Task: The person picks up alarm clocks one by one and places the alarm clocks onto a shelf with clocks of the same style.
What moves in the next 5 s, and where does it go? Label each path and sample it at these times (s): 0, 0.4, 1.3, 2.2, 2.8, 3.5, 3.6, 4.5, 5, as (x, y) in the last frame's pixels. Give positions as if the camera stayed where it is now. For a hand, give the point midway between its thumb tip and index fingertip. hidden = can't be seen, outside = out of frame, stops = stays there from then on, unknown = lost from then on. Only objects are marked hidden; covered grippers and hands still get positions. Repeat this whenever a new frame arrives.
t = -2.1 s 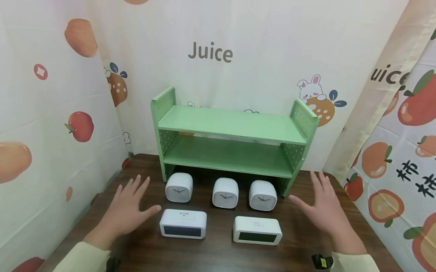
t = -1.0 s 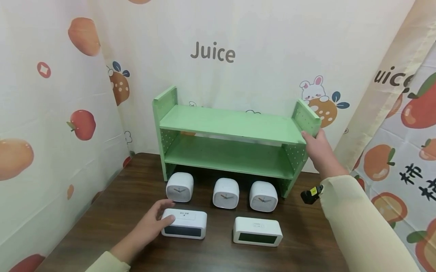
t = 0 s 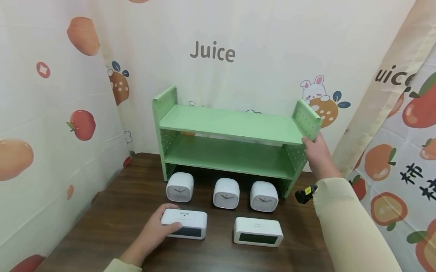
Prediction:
white rectangular digital clock: (184, 224) (184, 224) (182, 213) (202, 159) (231, 126) (254, 114) (254, 115) (270, 120) (272, 119)
left hand: (178, 216) (178, 217) (176, 204) (194, 148) (224, 113) (248, 102) (249, 103) (265, 109) (268, 108)

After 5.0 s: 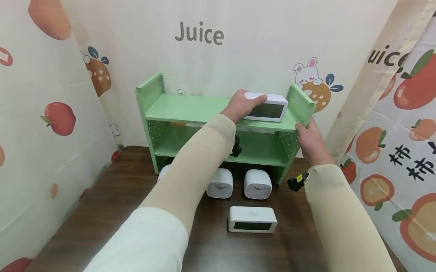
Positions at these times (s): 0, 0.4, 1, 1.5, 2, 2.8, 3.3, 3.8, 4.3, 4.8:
left hand: (261, 96) (252, 94) (234, 107) (212, 135) (213, 176) (241, 202) (245, 213) (249, 215) (249, 216) (244, 216)

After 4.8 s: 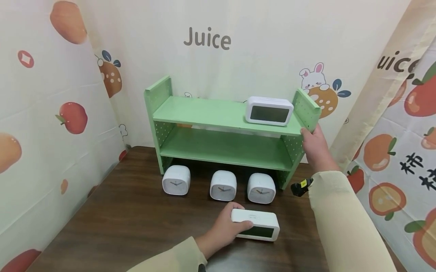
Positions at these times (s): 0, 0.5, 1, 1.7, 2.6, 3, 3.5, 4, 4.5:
off-white rectangular digital clock: (255, 225) (235, 219) (214, 187) (194, 126) (192, 94) (194, 92) (196, 104) stops
left hand: (247, 220) (227, 211) (206, 177) (186, 114) (185, 83) (188, 82) (191, 94) (191, 93) (188, 91)

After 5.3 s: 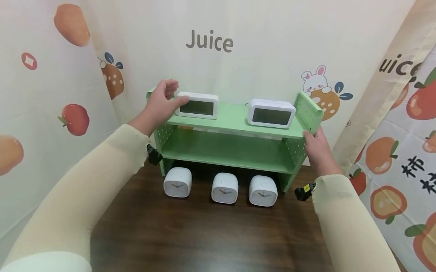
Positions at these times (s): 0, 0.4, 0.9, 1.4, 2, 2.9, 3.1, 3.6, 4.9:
white square analog clock: (178, 183) (178, 183) (178, 183) (178, 183) (178, 183) (178, 181) (178, 180) (178, 179) (178, 143)
left hand: (181, 87) (172, 100) (164, 122) (161, 148) (164, 174) (176, 179) (178, 180) (178, 179) (176, 141)

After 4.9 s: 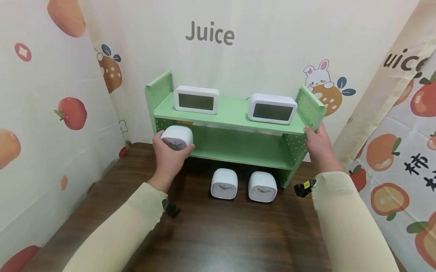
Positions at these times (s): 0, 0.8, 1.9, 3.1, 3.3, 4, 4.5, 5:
white square analog clock: (177, 139) (185, 133) (188, 137) stops
left hand: (176, 137) (185, 128) (187, 134) (156, 100) (159, 102) stops
right hand: (310, 118) (310, 119) (311, 118) (307, 157) (299, 161) (284, 178) (271, 186) (267, 185)

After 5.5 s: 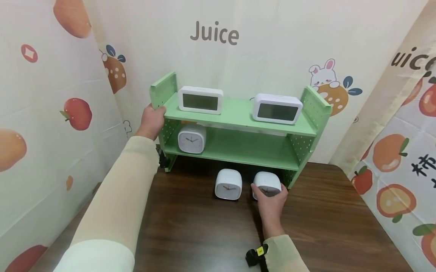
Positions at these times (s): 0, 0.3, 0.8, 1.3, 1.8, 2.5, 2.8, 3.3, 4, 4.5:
white square analog clock: (267, 186) (266, 185) (270, 182) (266, 170) (254, 155) (242, 144) (238, 143) (235, 140) stops
right hand: (269, 185) (269, 184) (273, 181) (268, 169) (254, 155) (242, 142) (237, 140) (236, 138) (235, 139) (237, 143)

